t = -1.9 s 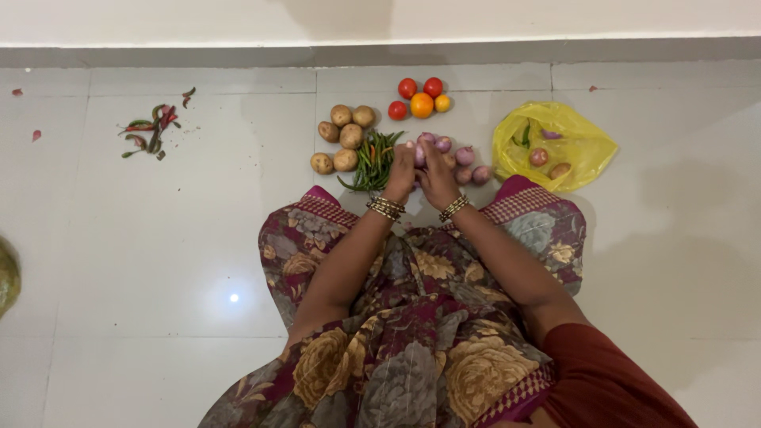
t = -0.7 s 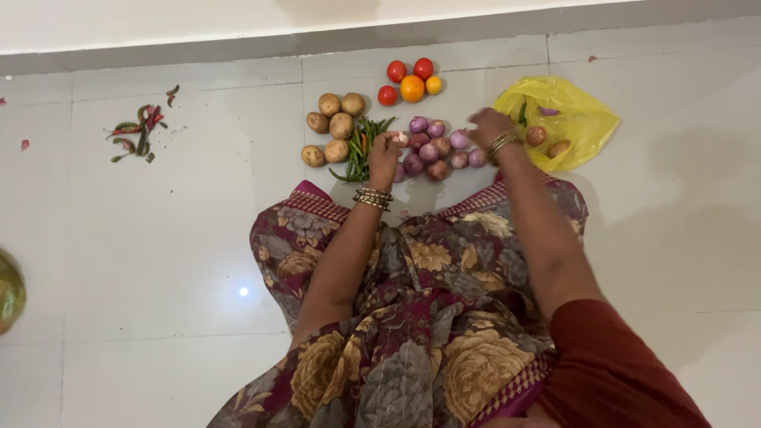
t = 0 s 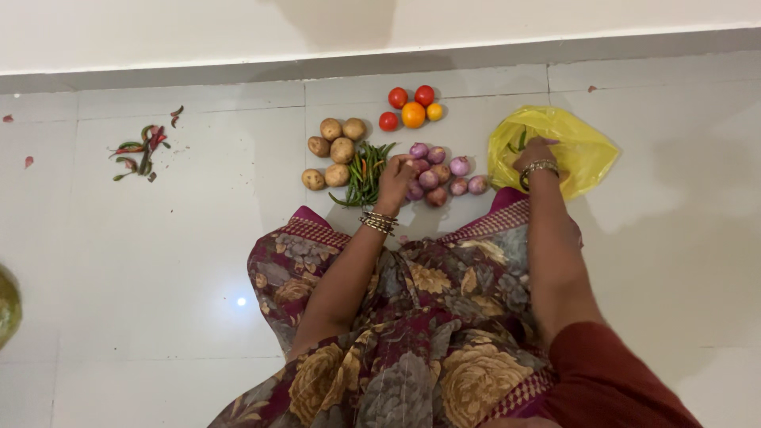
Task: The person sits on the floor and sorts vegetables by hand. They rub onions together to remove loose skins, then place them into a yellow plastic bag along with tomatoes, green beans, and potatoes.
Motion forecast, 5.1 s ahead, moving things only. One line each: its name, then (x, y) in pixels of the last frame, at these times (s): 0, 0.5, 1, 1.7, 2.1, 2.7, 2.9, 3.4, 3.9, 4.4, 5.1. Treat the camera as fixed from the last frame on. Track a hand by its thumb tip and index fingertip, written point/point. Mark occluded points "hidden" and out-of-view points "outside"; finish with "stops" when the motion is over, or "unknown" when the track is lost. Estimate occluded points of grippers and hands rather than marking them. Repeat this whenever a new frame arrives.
small pale onion: (410, 164) (401, 167) (390, 171) stops
pinkish onion: (472, 154) (416, 150) (423, 161) (418, 165) (419, 168) (408, 172) (404, 174) (410, 164) (437, 179) (424, 176) (404, 173)
left hand: (411, 162)/(413, 158) (416, 147)/(421, 136) (425, 161)/(431, 146) (405, 154)/(418, 152) (412, 158)/(426, 160) (395, 152)/(400, 148) (404, 158)/(408, 159) (410, 156)/(416, 165) (437, 180)/(442, 175) (394, 154)/(402, 153) (397, 155)/(404, 152)
right hand: (512, 161)/(541, 139) (426, 165)/(422, 134) (423, 160)/(436, 125) (413, 164)/(429, 131) (418, 176)/(415, 151) (401, 191)/(406, 152) (407, 185)/(415, 147) (415, 172)/(421, 140) (460, 144)/(454, 130) (398, 186)/(404, 152) (405, 181)/(407, 147)

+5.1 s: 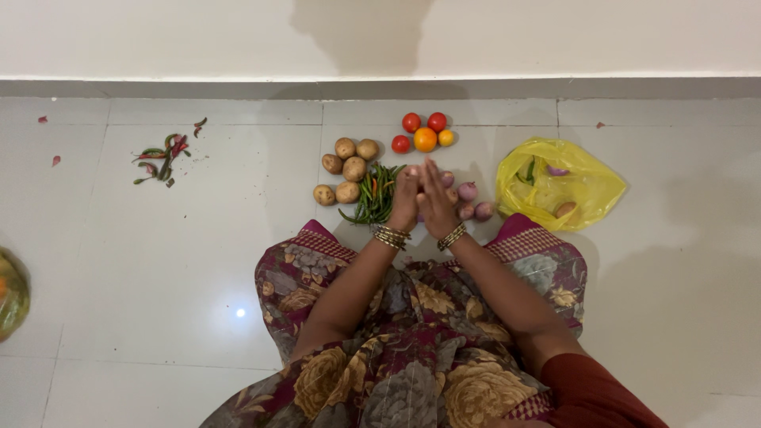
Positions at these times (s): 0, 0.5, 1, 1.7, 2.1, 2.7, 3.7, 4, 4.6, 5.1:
pinkish onion: (420, 187) (448, 190) (440, 184) (429, 176) (422, 176) hidden hidden (432, 179) (432, 185) (432, 189)
left hand: (414, 170)/(421, 168) (449, 191)/(451, 188) (405, 166)/(412, 163) (430, 172)/(434, 169) (423, 172)/(428, 166) (415, 168)/(418, 162) (407, 165)/(413, 162) (436, 181)/(442, 179) (405, 165)/(412, 163) (433, 188)/(437, 184)
right hand: (420, 195)/(424, 164) (470, 162)/(462, 151) (408, 205)/(414, 169) (436, 179)/(441, 152) (425, 188)/(432, 156) (419, 195)/(422, 163) (410, 201)/(416, 167) (440, 179)/(446, 148) (412, 197)/(416, 167) (430, 206)/(415, 180)

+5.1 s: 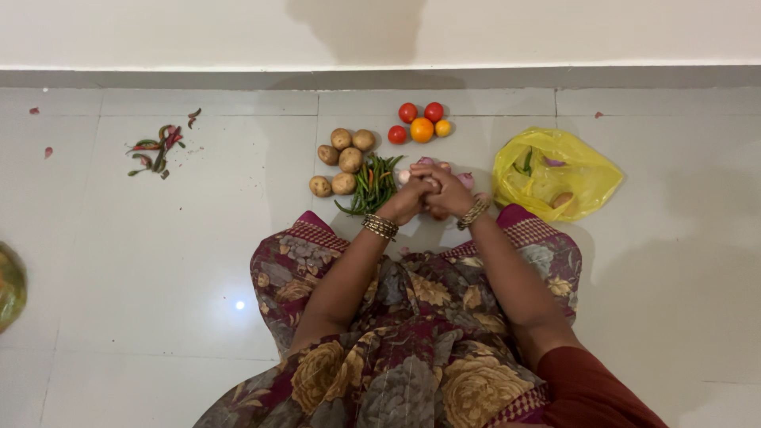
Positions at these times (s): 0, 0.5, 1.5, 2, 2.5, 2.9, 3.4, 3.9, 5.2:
pinkish onion: (430, 183) (427, 182) (455, 174) (451, 164) (446, 168) stops
brown potato: (561, 200) (561, 200) (561, 200) (561, 200) (561, 200) hidden hidden hidden (434, 158)
yellow plastic bag: (555, 174) (555, 174) (555, 174) (555, 174) (555, 174) (578, 153) (570, 157) (563, 169) (563, 175)
left hand: (432, 182)/(436, 179) (421, 173)/(428, 177) (427, 244)/(419, 245) (415, 238)/(413, 235) (425, 247)/(420, 236) (428, 246)/(422, 238) (430, 247)/(423, 238) (433, 246)/(426, 237) (427, 154)/(430, 138)
right hand: (429, 200)/(413, 174) (422, 195)/(421, 167) (453, 181)/(460, 168) (447, 175)/(456, 160) (499, 175)/(502, 168) (585, 138)/(598, 113) (551, 167)/(551, 161) (556, 213)/(564, 193) (441, 177)/(435, 137)

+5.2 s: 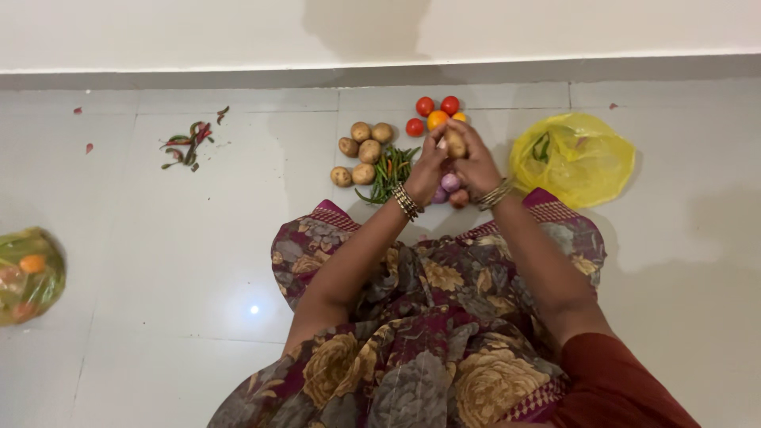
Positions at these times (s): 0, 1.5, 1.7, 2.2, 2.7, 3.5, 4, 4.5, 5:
brown potato: (454, 143) hidden (463, 164) (423, 140) (460, 163) (443, 155) (431, 150) stops
left hand: (443, 142)/(446, 126) (428, 148)/(453, 143) (465, 168)/(468, 152) (414, 139)/(420, 131) (465, 170)/(457, 147) (425, 152)/(453, 148) (429, 150)/(435, 137) (429, 151)/(456, 148) (429, 151)/(432, 139)
right hand: (457, 166)/(451, 125) (443, 154)/(437, 134) (470, 134)/(452, 134) (427, 175)/(424, 146) (479, 136)/(448, 136) (441, 159)/(433, 137) (435, 160)/(437, 132) (442, 155)/(438, 134) (436, 158)/(438, 135)

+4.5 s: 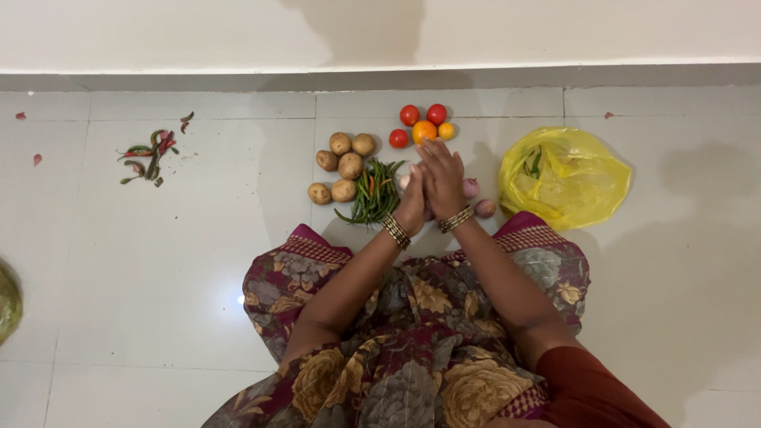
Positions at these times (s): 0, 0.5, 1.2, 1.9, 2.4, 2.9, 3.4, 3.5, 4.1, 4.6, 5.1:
brown potato: (413, 164) (413, 164) (423, 176) (405, 159) (446, 184) (441, 181) (436, 178) (424, 166) (438, 180) (437, 189) (436, 198)
left hand: (411, 166)/(438, 161) (411, 165)/(414, 153) (410, 162)/(423, 163) (389, 156)/(410, 150) (449, 187)/(447, 163) (396, 161)/(420, 150) (437, 184)/(440, 164) (423, 174)/(426, 153) (438, 184)/(440, 165) (412, 166)/(431, 157) (432, 193)/(439, 181)
right hand: (424, 169)/(420, 148) (418, 172)/(419, 149) (435, 169)/(422, 160) (409, 189)/(402, 164) (460, 147)/(451, 133) (412, 180)/(412, 154) (449, 153)/(443, 133) (431, 168)/(435, 139) (452, 154)/(454, 131) (426, 173)/(425, 150) (437, 171)/(424, 166)

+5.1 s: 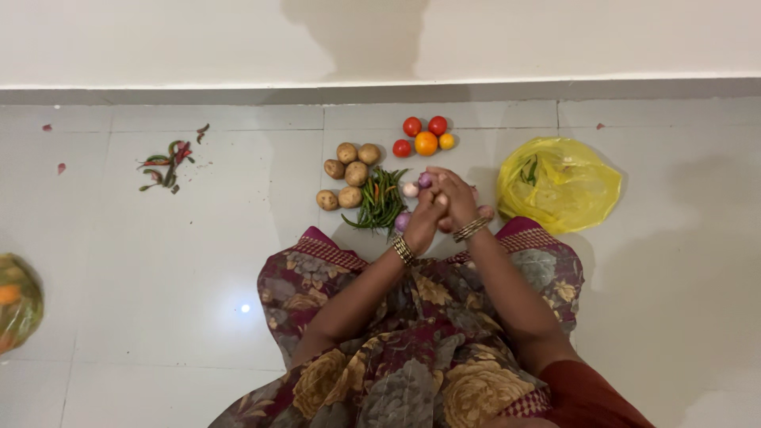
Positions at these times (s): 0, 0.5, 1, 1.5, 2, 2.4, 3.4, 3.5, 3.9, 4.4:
brown potato: (441, 202) (433, 218) (438, 233) (438, 208) (422, 188) (439, 199) (432, 192) (413, 185) (416, 187) (420, 189)
left hand: (437, 198)/(444, 186) (426, 199)/(435, 199) (429, 212)/(442, 212) (438, 202)/(442, 189) (411, 178)/(428, 174) (440, 199)/(444, 185) (435, 199)/(435, 185) (416, 183)/(422, 177) (418, 184)/(443, 185) (419, 182)/(414, 181)
right hand: (442, 176)/(429, 170) (429, 232)/(436, 198) (430, 253)/(430, 211) (430, 228)/(430, 188) (422, 197)/(423, 174) (436, 179)/(428, 173) (441, 176)/(435, 169) (421, 192)/(419, 174) (428, 192)/(423, 185) (427, 192)/(424, 176)

